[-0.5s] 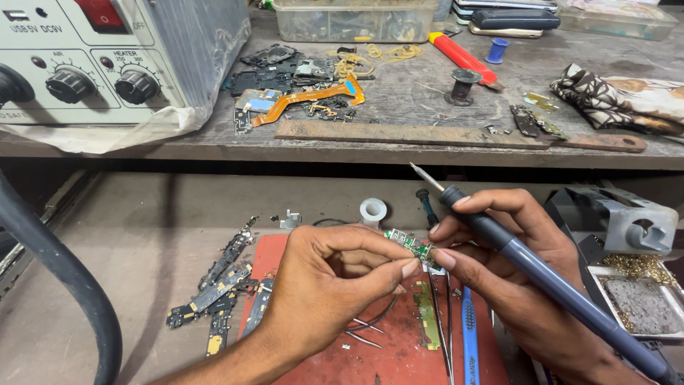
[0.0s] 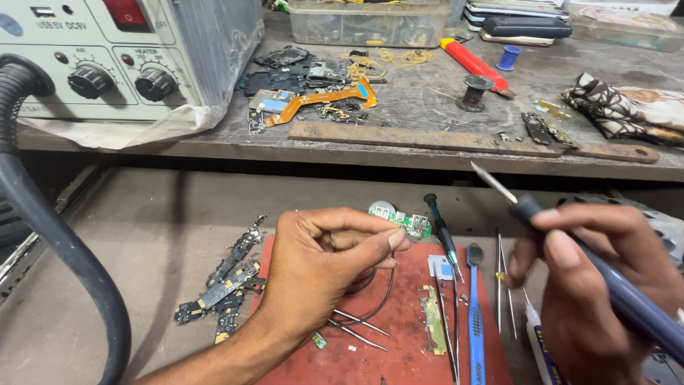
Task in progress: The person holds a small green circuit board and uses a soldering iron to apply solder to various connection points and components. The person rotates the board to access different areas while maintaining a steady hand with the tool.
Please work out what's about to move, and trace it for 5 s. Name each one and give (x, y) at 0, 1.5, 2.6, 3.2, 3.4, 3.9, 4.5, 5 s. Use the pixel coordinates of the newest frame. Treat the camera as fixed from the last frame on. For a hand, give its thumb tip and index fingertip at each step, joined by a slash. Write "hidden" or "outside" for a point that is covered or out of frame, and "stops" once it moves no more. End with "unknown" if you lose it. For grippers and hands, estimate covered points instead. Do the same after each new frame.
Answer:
small green circuit board: (404, 221) (388, 212) stops
blue and black soldering iron: (604, 278) (571, 314) (534, 313) (537, 311) (534, 312) (536, 308) (535, 299) (539, 299)
left hand: (393, 240)/(398, 232) (380, 227)/(386, 219) (384, 235)/(388, 228) stops
right hand: (550, 244)/(548, 227) (497, 273)/(509, 257) (467, 284)/(481, 261) (467, 281)/(482, 257) (465, 283)/(478, 260) (465, 280)/(480, 258) (469, 273)/(477, 254) (474, 269)/(480, 254)

